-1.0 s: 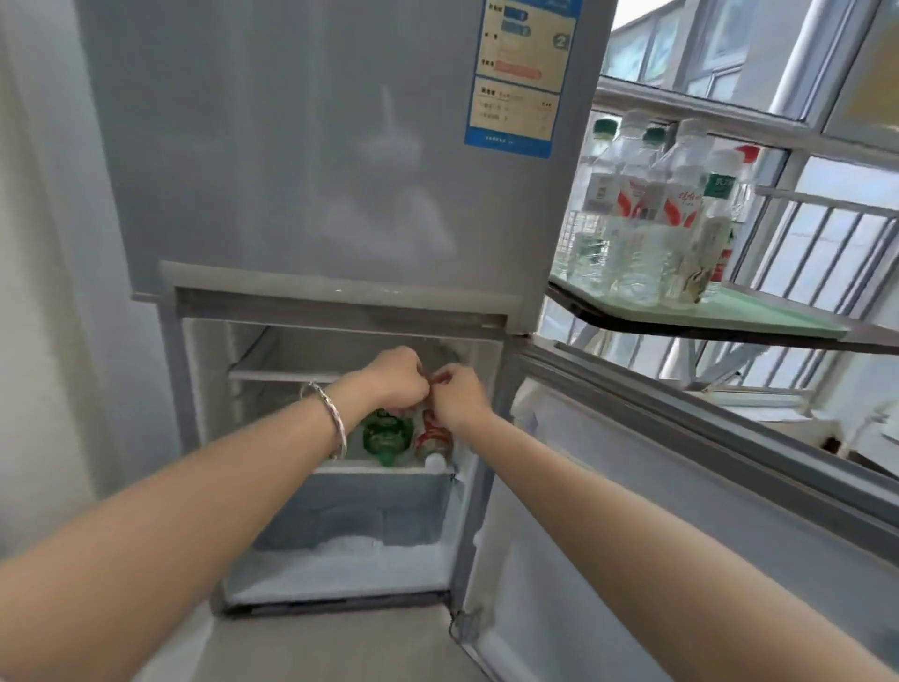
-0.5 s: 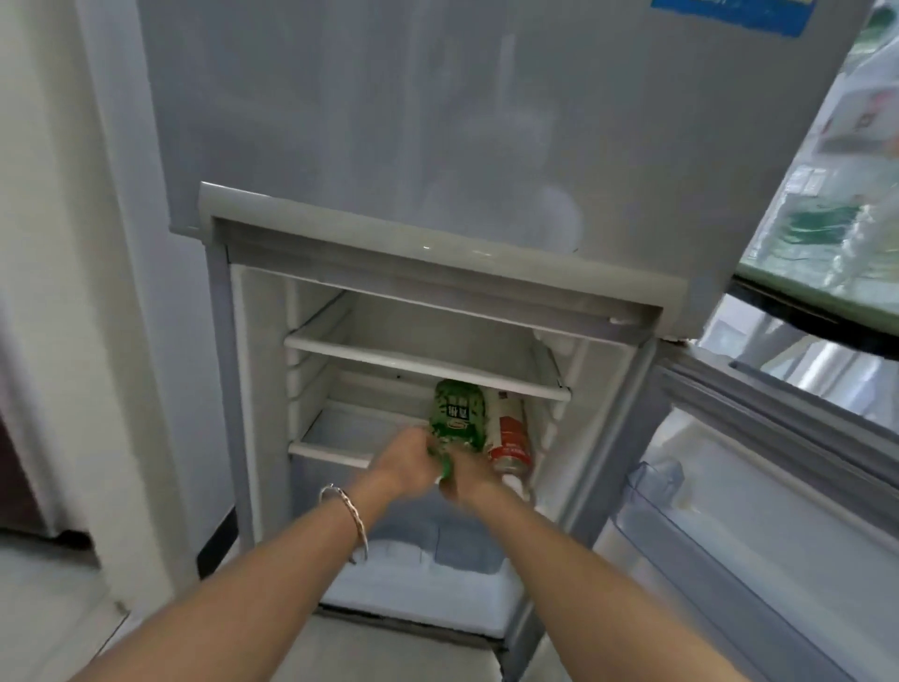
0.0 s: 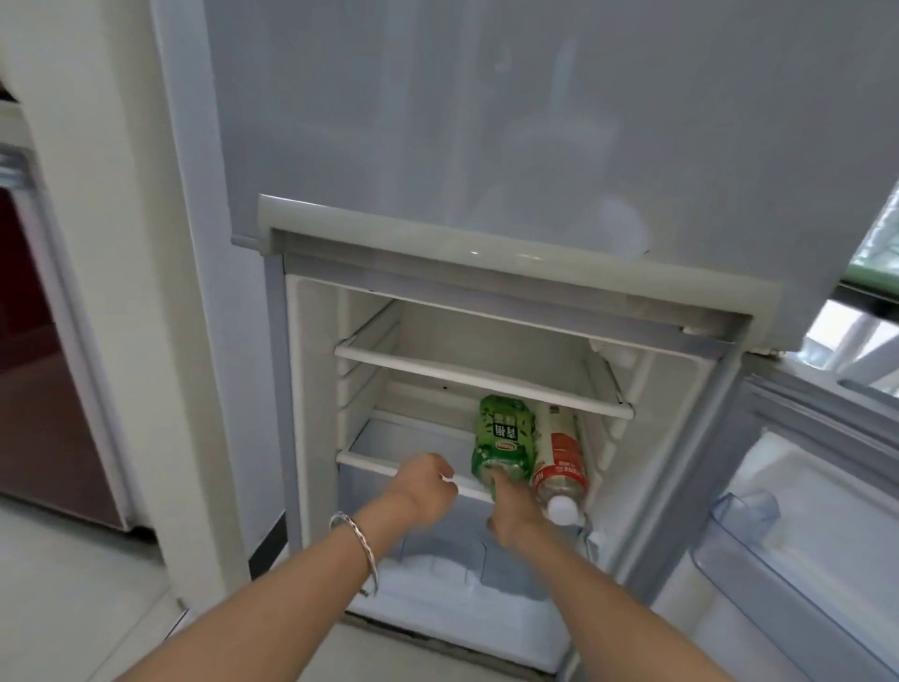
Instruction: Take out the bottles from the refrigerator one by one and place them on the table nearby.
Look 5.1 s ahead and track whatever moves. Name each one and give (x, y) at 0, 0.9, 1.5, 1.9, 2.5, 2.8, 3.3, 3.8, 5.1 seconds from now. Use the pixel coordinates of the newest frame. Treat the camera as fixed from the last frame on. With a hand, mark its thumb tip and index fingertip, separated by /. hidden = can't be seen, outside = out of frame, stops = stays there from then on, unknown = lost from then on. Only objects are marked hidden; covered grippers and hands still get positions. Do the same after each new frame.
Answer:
green plum drink bottle: (504, 437) (535, 502) outside outside outside outside stops
white grape green tea bottle: (559, 457) (559, 457) (559, 457) (559, 457) (559, 457) (559, 457) (559, 447) (558, 453) outside
left hand: (443, 484)/(450, 472) (560, 511)/(561, 409) unknown
right hand: (498, 525)/(489, 473) (546, 424)/(558, 390) outside outside outside (702, 338)/(708, 302) (521, 503)/(541, 488) (546, 522)/(541, 494) outside

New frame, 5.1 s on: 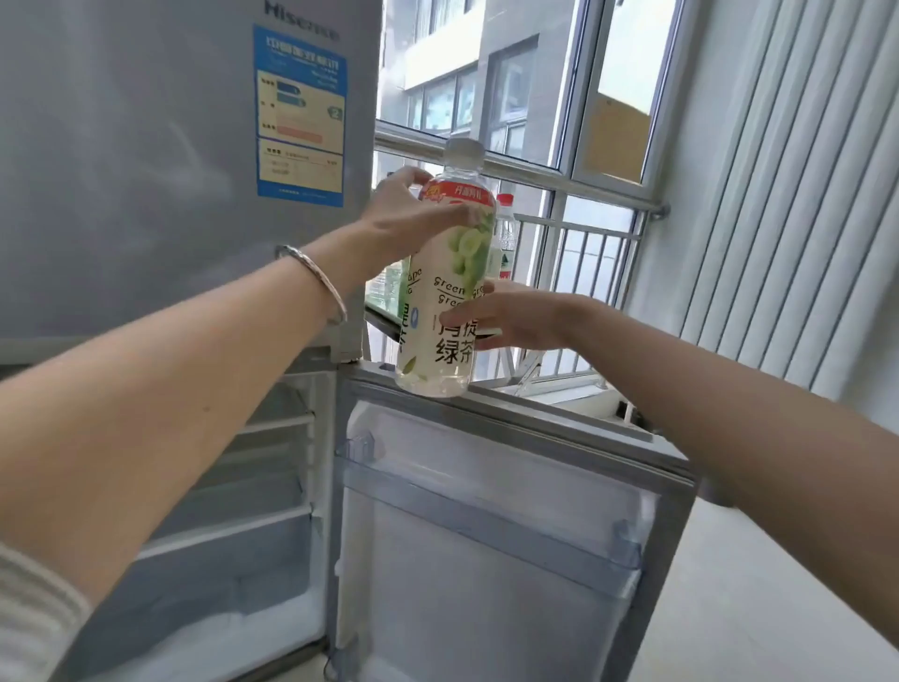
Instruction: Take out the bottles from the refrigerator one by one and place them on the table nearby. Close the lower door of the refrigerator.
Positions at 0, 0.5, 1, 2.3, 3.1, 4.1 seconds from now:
white grape green tea bottle: (445, 278) (523, 228) (492, 249) (481, 252) stops
gray lower refrigerator door: (492, 548) (492, 548) (492, 548) (459, 599) (158, 612) (185, 553)
left hand: (482, 213)/(443, 185) (508, 254)/(498, 247) (484, 305)/(479, 274) (433, 427)/(431, 417) (129, 439)/(128, 400) (122, 445)/(92, 355)
right hand: (442, 329)/(434, 308) (494, 262)/(521, 242) (472, 280)/(490, 266) (439, 452)/(422, 426) (185, 431)/(222, 393) (198, 446)/(209, 362)

